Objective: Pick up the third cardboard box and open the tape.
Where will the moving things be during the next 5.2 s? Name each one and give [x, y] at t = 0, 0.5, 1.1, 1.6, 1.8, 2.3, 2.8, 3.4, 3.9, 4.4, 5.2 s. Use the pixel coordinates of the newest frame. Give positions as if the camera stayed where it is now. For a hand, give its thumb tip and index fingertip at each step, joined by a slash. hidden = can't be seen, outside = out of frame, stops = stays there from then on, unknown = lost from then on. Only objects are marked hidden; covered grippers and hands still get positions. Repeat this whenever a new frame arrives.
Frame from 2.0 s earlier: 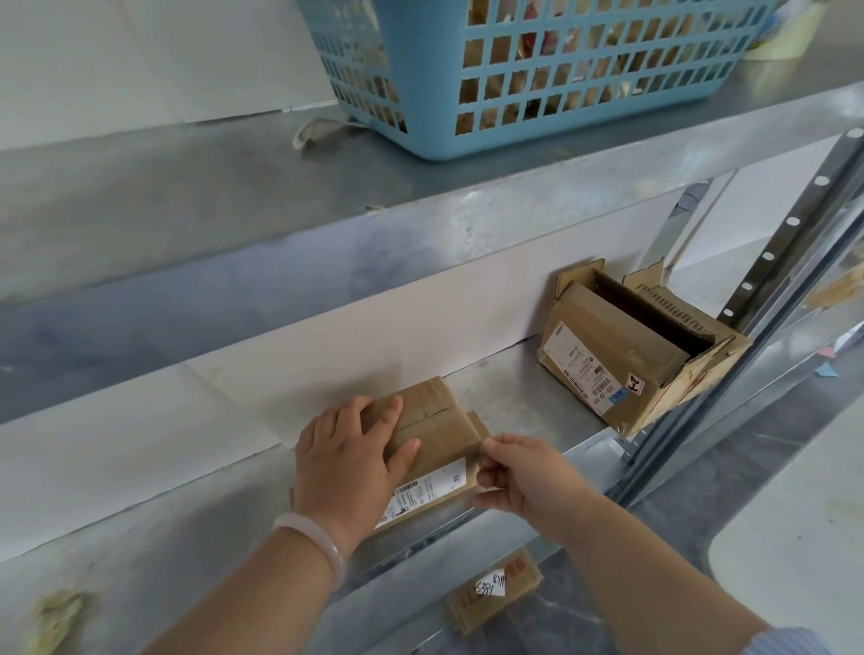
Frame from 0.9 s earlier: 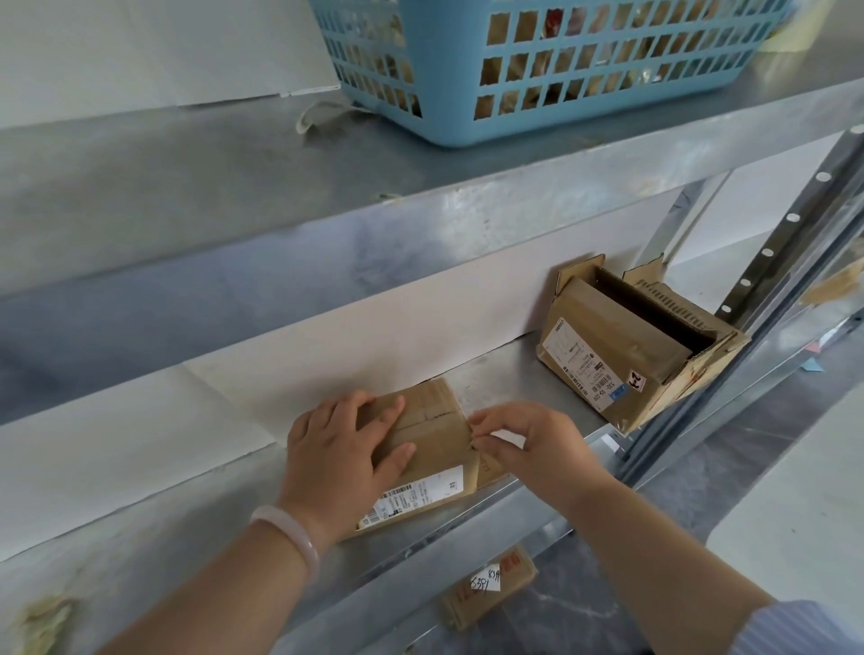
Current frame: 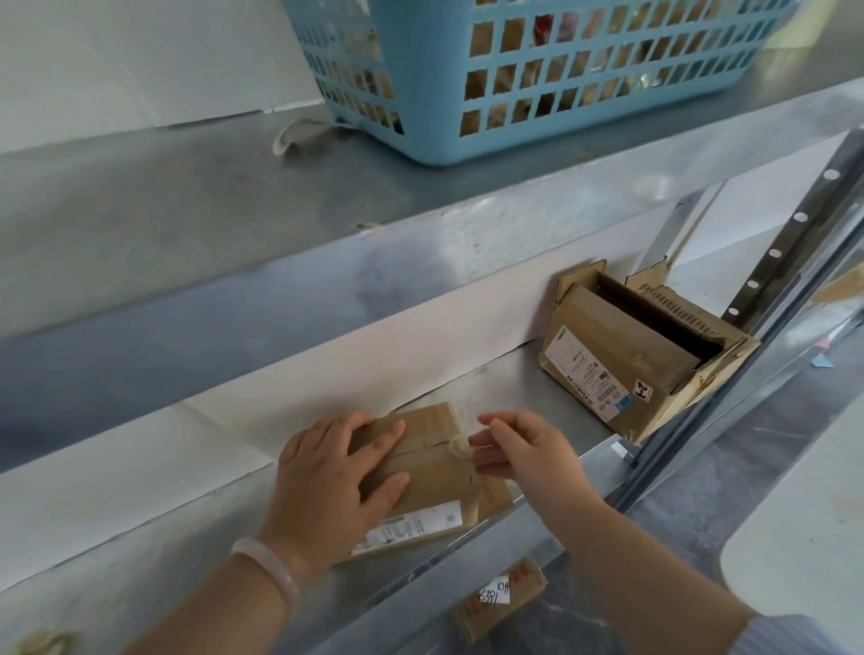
small cardboard box with white labels: [405, 481] [410, 485] [406, 486] [407, 490] [407, 489] [413, 502] [413, 507] [409, 488] [407, 472] stops
left hand: [400, 471]/[394, 429] [397, 478]/[394, 434] [397, 478]/[394, 435] [396, 484]/[396, 437] [395, 483]/[397, 435] [397, 511]/[403, 447] [398, 514]/[405, 453] [397, 484]/[401, 433] [400, 465]/[397, 420] stops
right hand: [488, 428]/[473, 425] [457, 418]/[439, 416] [440, 413]/[429, 413] [434, 412]/[437, 419] [449, 404]/[437, 419] [460, 436]/[446, 441] [454, 452]/[448, 446] [457, 410]/[446, 402] [473, 386]/[461, 373] [462, 408]/[466, 387] [464, 390]/[444, 387]

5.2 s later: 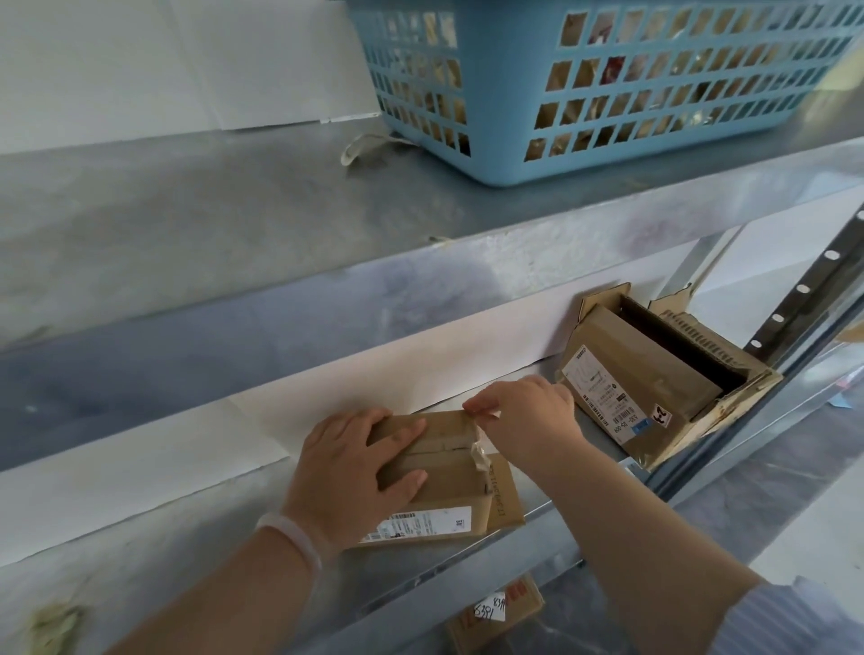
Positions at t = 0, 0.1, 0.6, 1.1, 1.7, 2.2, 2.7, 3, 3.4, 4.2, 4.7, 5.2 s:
small cardboard box with white labels: [420, 477] [421, 479] [419, 480] [419, 480] [424, 478] [424, 477] [422, 478] [422, 478] [421, 476] [419, 482] [407, 476] [373, 491]
strip of packing tape: [481, 452] [480, 451] [484, 448] [486, 457] [491, 451] [503, 450] [492, 437] [490, 440] [485, 439] [441, 436] [406, 455] [355, 466]
left hand: [417, 468]/[415, 424] [418, 467]/[415, 423] [417, 466]/[415, 421] [418, 464]/[415, 421] [416, 463]/[415, 420] [417, 465]/[413, 423] [417, 467]/[414, 427] [416, 464]/[412, 426] [416, 463]/[412, 420] [419, 464]/[416, 418] [422, 462]/[397, 410] [318, 445]/[348, 405]
right hand: [484, 401]/[463, 397] [492, 417]/[465, 404] [488, 435]/[468, 420] [488, 431]/[485, 438] [485, 436]/[471, 437] [481, 448]/[475, 451] [477, 432]/[476, 447] [480, 426]/[483, 436] [486, 422]/[487, 436] [450, 441]/[452, 443] [437, 450]/[427, 437] [348, 505]/[352, 410]

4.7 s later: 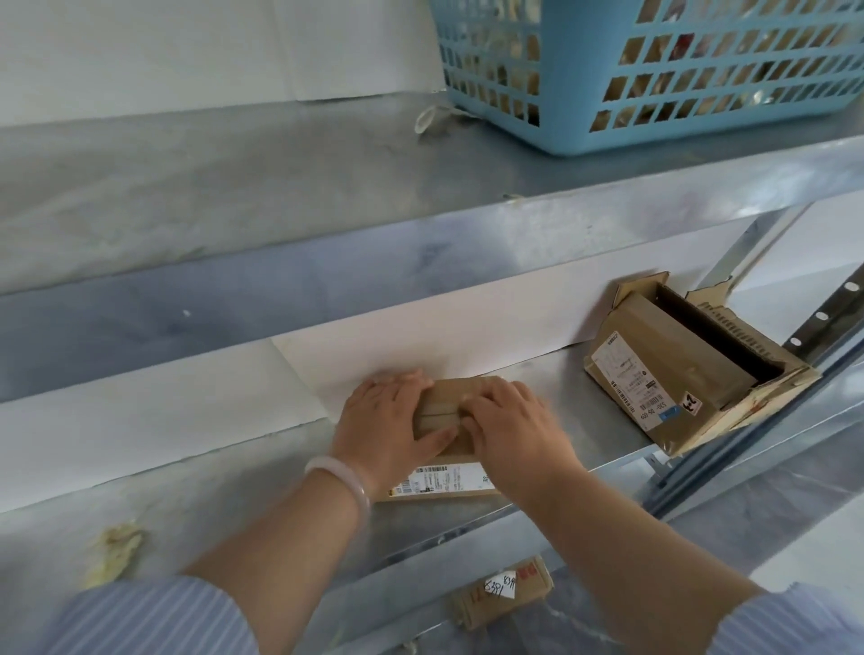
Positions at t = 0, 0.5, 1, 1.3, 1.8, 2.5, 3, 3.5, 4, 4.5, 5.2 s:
small cardboard box with white labels: [439, 439] [408, 449] [409, 449] [408, 453] [407, 453] [395, 425] [412, 418] [483, 429] stops
strip of packing tape: [443, 416] [399, 423] [355, 430] [354, 437] [352, 438] [352, 416] [416, 386] [501, 391] [501, 388] [498, 387] [484, 387]
left hand: [455, 426]/[432, 379] [358, 404]/[387, 370] [358, 457]/[360, 444] [356, 459]/[355, 456] [348, 450]/[344, 451] [355, 442]/[353, 411] [409, 417]/[388, 351] [504, 421]/[476, 362] [500, 416]/[479, 355] [502, 411]/[481, 353] [503, 408]/[482, 351]
right hand: [469, 417]/[459, 405] [386, 458]/[392, 374] [394, 471]/[393, 414] [397, 478]/[390, 419] [394, 477]/[388, 417] [396, 475]/[401, 372] [433, 452]/[464, 356] [520, 386]/[516, 342] [524, 374]/[519, 365] [521, 366]/[526, 371] [508, 359]/[504, 365]

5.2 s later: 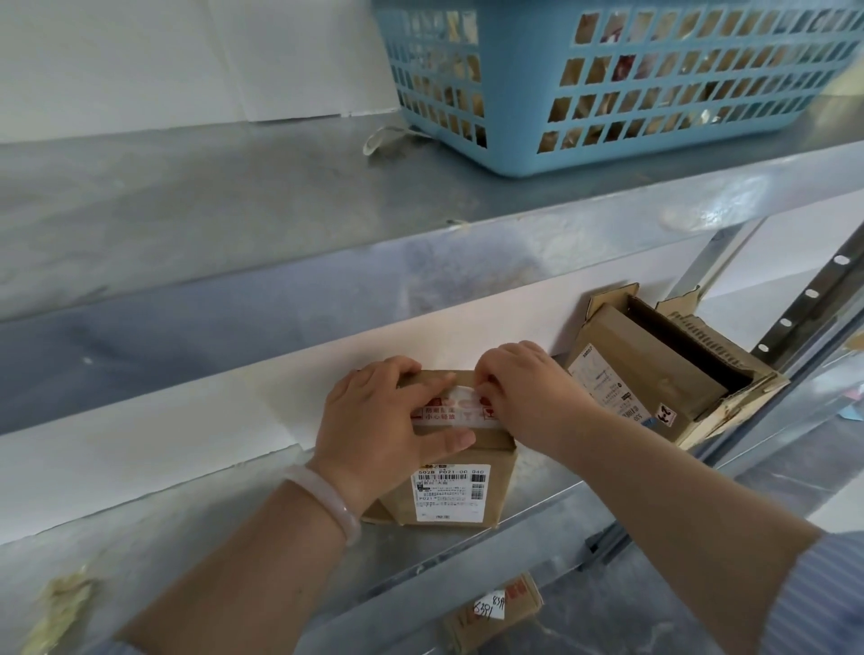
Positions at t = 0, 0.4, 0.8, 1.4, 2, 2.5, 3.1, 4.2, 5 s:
small cardboard box with white labels: [450, 452] [450, 456] [448, 458] [446, 461] [445, 463] [444, 464] [443, 469] [443, 463] [443, 460]
strip of packing tape: [456, 408] [457, 412] [446, 410] [448, 413] [433, 412] [438, 410] [426, 406] [435, 404] [467, 386]
left hand: [474, 431]/[454, 370] [474, 436]/[440, 361] [475, 439]/[437, 358] [474, 439]/[438, 360] [472, 442]/[433, 357] [472, 441]/[445, 363] [448, 431]/[434, 378] [420, 396]/[425, 370] [439, 428]/[427, 368]
right hand: [481, 377]/[477, 384] [485, 389]/[481, 395] [461, 381]/[455, 381] [465, 388]/[458, 389] [440, 386]/[439, 390] [450, 386]/[449, 395] [427, 397]/[420, 376] [455, 401]/[457, 383] [464, 363]/[463, 377]

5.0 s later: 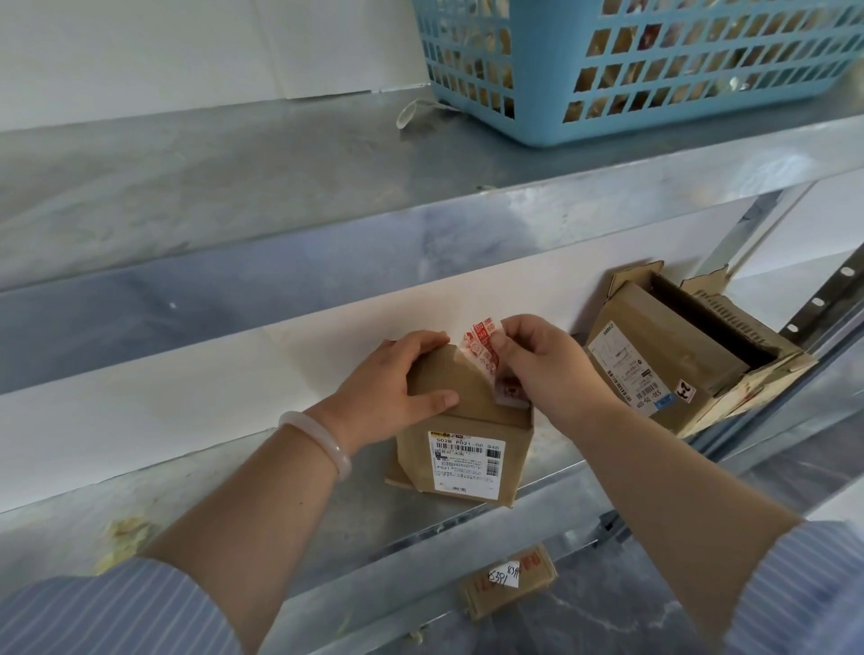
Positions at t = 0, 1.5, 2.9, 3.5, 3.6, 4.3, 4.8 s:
small cardboard box with white labels: [464, 425] [467, 429] [332, 443] [372, 444] [372, 442] [381, 435] [402, 427]
strip of packing tape: [489, 355] [530, 402] [333, 403] [331, 437] [335, 431] [369, 422] [395, 396]
left hand: [461, 394]/[450, 340] [508, 424]/[484, 359] [267, 418]/[284, 380] [316, 466]/[307, 421] [316, 460]/[308, 416] [352, 448]/[343, 401] [409, 435]/[380, 382]
right hand: [486, 335]/[484, 348] [524, 391]/[523, 394] [337, 386]/[341, 369] [337, 438]/[334, 434] [334, 428]/[336, 424] [363, 418]/[367, 421] [404, 396]/[403, 384]

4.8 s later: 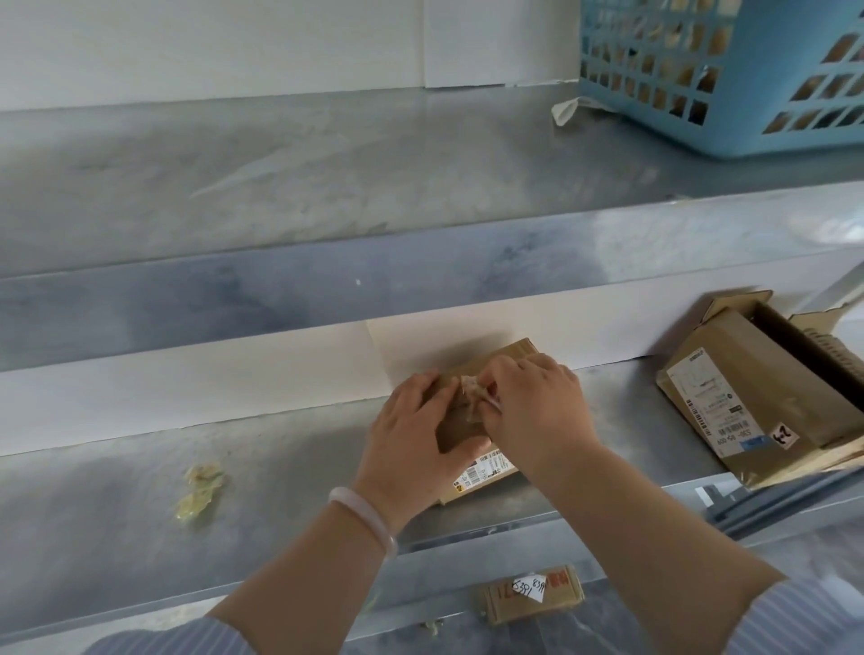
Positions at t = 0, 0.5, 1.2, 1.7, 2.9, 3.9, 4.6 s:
small cardboard box with white labels: [475, 424] [497, 419] [526, 418] [536, 415] [550, 412] [552, 410] [560, 413]
strip of packing tape: [473, 393] [526, 376] [553, 386] [598, 370] [604, 389] [598, 412] [607, 359]
left hand: [484, 434]/[457, 376] [502, 433]/[471, 371] [530, 436]/[510, 377] [527, 434]/[506, 376] [563, 410]/[534, 368] [557, 414]/[529, 371] [575, 393]/[536, 357]
right hand: [482, 394]/[481, 382] [541, 385]/[531, 382] [563, 379]/[572, 381] [609, 362]/[610, 364] [598, 372]/[594, 387] [589, 407]/[589, 405] [604, 353]/[618, 334]

